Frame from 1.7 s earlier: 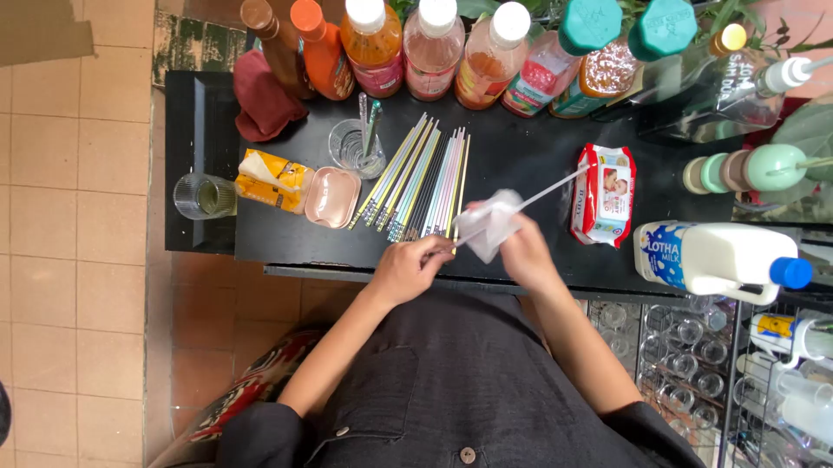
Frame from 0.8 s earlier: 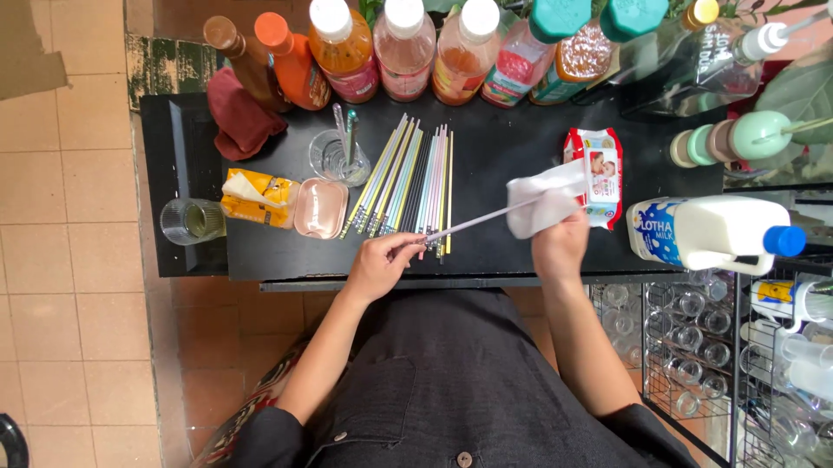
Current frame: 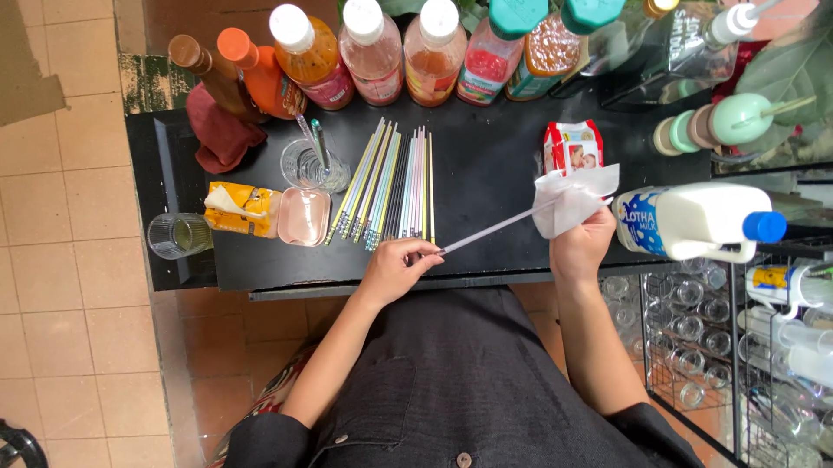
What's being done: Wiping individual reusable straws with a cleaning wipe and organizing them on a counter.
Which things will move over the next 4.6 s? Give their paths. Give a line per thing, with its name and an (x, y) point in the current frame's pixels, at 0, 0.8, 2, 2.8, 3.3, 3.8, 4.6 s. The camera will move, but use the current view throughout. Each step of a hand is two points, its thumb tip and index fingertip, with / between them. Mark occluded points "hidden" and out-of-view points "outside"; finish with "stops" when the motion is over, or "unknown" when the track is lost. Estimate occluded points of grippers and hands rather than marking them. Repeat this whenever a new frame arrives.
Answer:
white cleaning wipe: (571, 200) (540, 206) (442, 232) (427, 226) (460, 211) (612, 174) (577, 196)
pale pink straw: (501, 225) (472, 226) (475, 214) (478, 210) (472, 193) (485, 208) (438, 186)
left hand: (440, 260)/(439, 254) (398, 254)/(408, 248) (429, 256)/(422, 245) (399, 247)/(394, 239) (418, 252)/(419, 243) (449, 258)/(448, 253) (454, 232)/(437, 232)
right hand: (563, 193)/(561, 187) (533, 195)/(528, 190) (443, 245)/(442, 243) (429, 231)/(425, 221) (451, 213)/(449, 204) (625, 158)/(617, 149) (576, 187)/(569, 176)

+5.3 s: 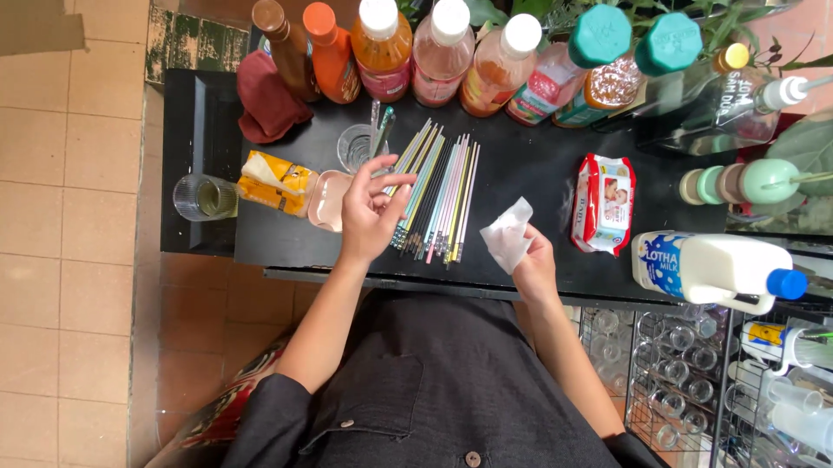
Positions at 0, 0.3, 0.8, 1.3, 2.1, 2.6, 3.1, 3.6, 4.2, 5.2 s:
white cleaning wipe: (508, 234) (502, 242) (509, 236) (554, 244) (513, 248) (557, 235) (478, 226) (554, 222) (524, 219) (533, 213)
pale blue straw: (381, 135) (408, 202) (530, 219) (551, 241) (535, 238) (496, 246) (499, 226) (492, 242) (494, 240) (486, 223)
left hand: (406, 190)/(393, 159) (419, 280)/(433, 279) (467, 266)/(476, 265) (482, 257)/(484, 250) (464, 260)/(477, 265) (427, 263)/(424, 255) (434, 262)/(427, 254) (431, 259)/(433, 252) (444, 266)/(446, 258) (417, 243)/(424, 234)
right hand: (505, 233)/(500, 228) (506, 232)/(494, 222) (514, 228)/(500, 212) (544, 241)/(547, 230) (510, 248)/(506, 238) (558, 228)/(552, 221) (487, 237)/(482, 214) (551, 223)/(539, 208) (515, 227)/(506, 219) (529, 211)/(525, 199)

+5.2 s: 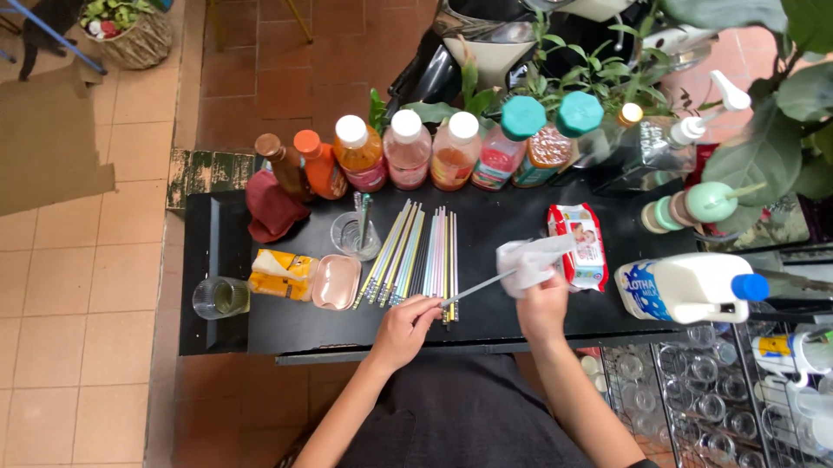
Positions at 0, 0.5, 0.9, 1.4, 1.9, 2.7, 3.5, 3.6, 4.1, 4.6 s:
white cleaning wipe: (531, 264) (523, 251) (479, 282) (584, 263) (545, 254) (514, 247) (468, 271) (459, 281) (624, 258) (561, 274)
pale blue straw: (493, 279) (472, 278) (497, 280) (517, 279) (508, 274) (463, 270) (478, 258) (475, 255) (466, 243) (461, 242)
left hand: (437, 310)/(442, 301) (415, 313)/(415, 303) (443, 310)/(436, 302) (453, 300)/(457, 291) (460, 303)/(461, 293) (408, 305)/(410, 294) (435, 304)/(432, 294) (449, 305)/(445, 295) (465, 294)/(462, 266) (481, 284)/(465, 283)
right hand: (527, 263)/(521, 254) (514, 258)/(510, 253) (476, 293)/(470, 287) (569, 260)/(567, 256) (538, 262)/(530, 257) (502, 249)/(499, 243) (469, 278)/(464, 271) (460, 293)/(454, 288) (623, 254)/(618, 248) (557, 276)/(551, 270)

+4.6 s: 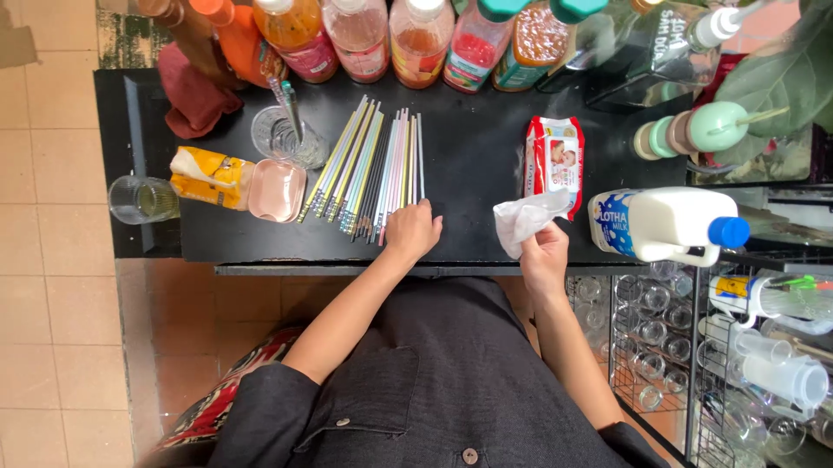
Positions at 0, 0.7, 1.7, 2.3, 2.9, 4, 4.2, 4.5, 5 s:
white cleaning wipe: (526, 220) (468, 222) (447, 207) (517, 212) (505, 206) (390, 217) (468, 183) (438, 205) (508, 190)
pale pink straw: (285, 112) (299, 111) (440, 222) (464, 227) (458, 219) (420, 210) (416, 202) (449, 204) (443, 209)
left hand: (440, 218)/(423, 215) (300, 107)/(293, 93) (383, 247)/(384, 241) (420, 246)/(431, 237) (390, 243)/(405, 227) (359, 233)/(353, 223) (345, 225)/(353, 213) (352, 221)/(367, 220) (364, 235)/(367, 226)
right hand: (521, 221)/(517, 214) (471, 219)/(462, 207) (449, 208)/(440, 190) (514, 206)/(511, 195) (500, 198)/(492, 191) (393, 225)/(387, 222) (454, 186)/(449, 185) (428, 207)/(426, 201) (503, 185)/(498, 185)

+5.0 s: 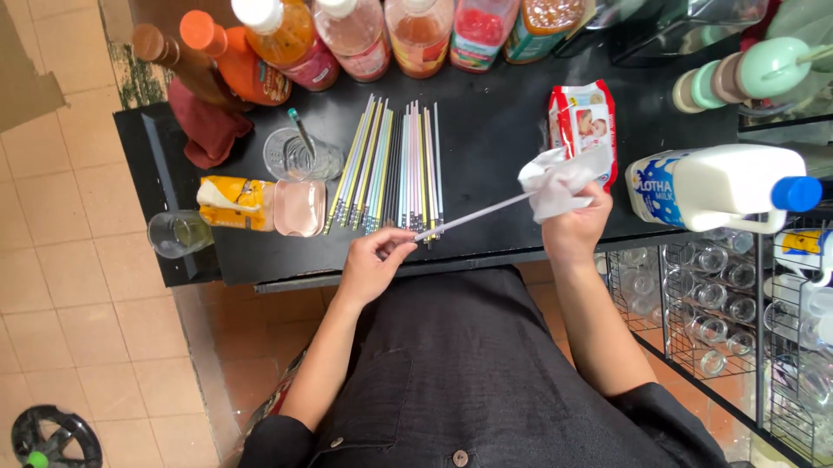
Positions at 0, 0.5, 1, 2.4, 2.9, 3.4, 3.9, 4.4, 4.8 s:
white cleaning wipe: (561, 181) (523, 190) (471, 218) (451, 212) (642, 161) (571, 187) (509, 194) (482, 203) (468, 204)
pale pink straw: (489, 209) (512, 201) (509, 205) (480, 177) (471, 161) (460, 145) (462, 157) stops
mint green straw: (303, 135) (303, 135) (303, 135) (303, 135) (303, 135) (303, 135) (303, 135) (298, 161) (370, 217)
left hand: (411, 247)/(413, 236) (456, 241)/(460, 232) (447, 241)/(448, 230) (444, 239)/(432, 235) (458, 225)/(458, 201) (478, 195)/(466, 196) (337, 138)/(313, 112) (317, 154)/(312, 143) (410, 329)/(390, 279)
right hand: (554, 175)/(548, 176) (521, 199)/(518, 199) (473, 224)/(467, 216) (453, 219)/(448, 218) (638, 158)/(633, 152) (567, 189)/(560, 183) (506, 191)/(498, 188) (478, 200)/(469, 197) (484, 183)/(452, 179)

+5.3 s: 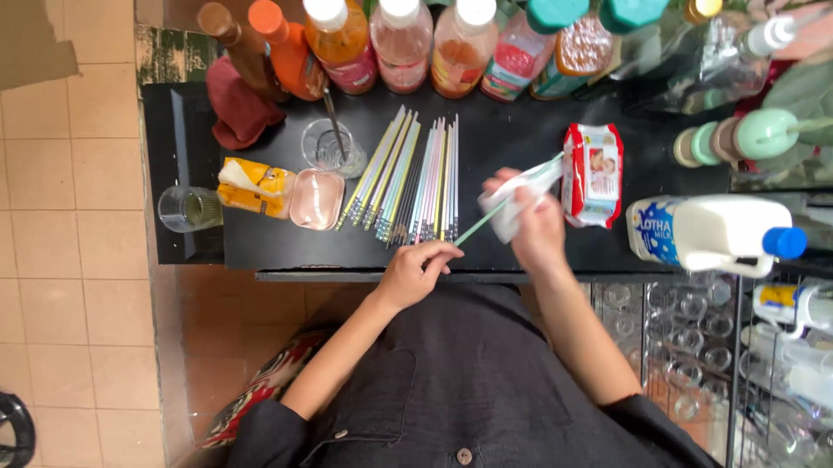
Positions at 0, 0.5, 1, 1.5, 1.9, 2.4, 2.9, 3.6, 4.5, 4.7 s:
white cleaning wipe: (517, 200) (498, 219) (480, 218) (533, 208) (472, 232) (570, 192) (450, 214) (456, 228) (596, 216) (625, 220)
mint green straw: (505, 205) (506, 203) (480, 210) (482, 216) (490, 212) (497, 211) (467, 187) (489, 181) (526, 201) (510, 179)
left hand: (448, 256)/(458, 251) (457, 252)/(458, 241) (434, 249)/(435, 239) (427, 247)/(430, 235) (444, 257)/(445, 246) (433, 248)/(437, 235) (416, 242)/(408, 229) (427, 244)/(433, 239) (508, 245)/(508, 244) (505, 213)/(502, 177)
right hand: (522, 188)/(506, 173) (488, 217)/(478, 208) (464, 219)/(458, 217) (524, 192)/(520, 185) (462, 234)/(453, 227) (554, 180)/(551, 172) (442, 212)/(433, 202) (447, 226)/(439, 218) (592, 202)/(583, 195) (613, 212)/(609, 199)

